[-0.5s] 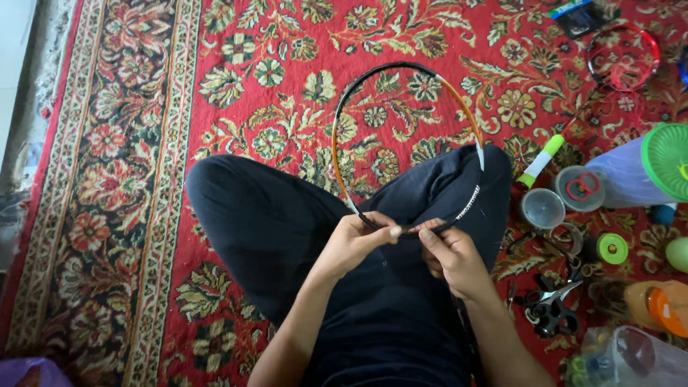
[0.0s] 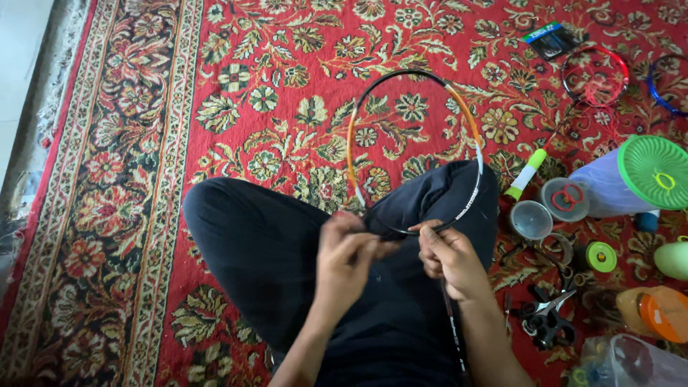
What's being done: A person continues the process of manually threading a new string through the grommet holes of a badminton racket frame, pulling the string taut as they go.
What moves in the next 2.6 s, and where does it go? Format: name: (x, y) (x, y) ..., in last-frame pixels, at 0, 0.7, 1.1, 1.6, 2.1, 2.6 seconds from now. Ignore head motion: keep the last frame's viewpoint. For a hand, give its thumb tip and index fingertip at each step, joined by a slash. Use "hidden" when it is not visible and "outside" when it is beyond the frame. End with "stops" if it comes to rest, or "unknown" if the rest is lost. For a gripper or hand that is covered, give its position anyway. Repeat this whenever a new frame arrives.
black and orange badminton racket: (415, 157) (411, 152) (409, 153) (408, 154) (400, 177) (394, 193)
left hand: (374, 238)/(374, 236) (358, 242)/(360, 234) (377, 236)/(378, 237) (384, 234)/(384, 233) (363, 211)/(363, 209) (331, 170)/(332, 175)
right hand: (424, 228)/(414, 229) (420, 227)/(408, 228) (418, 230)/(406, 228) (417, 232)/(405, 231) (418, 252)/(408, 251) (413, 266)/(400, 265)

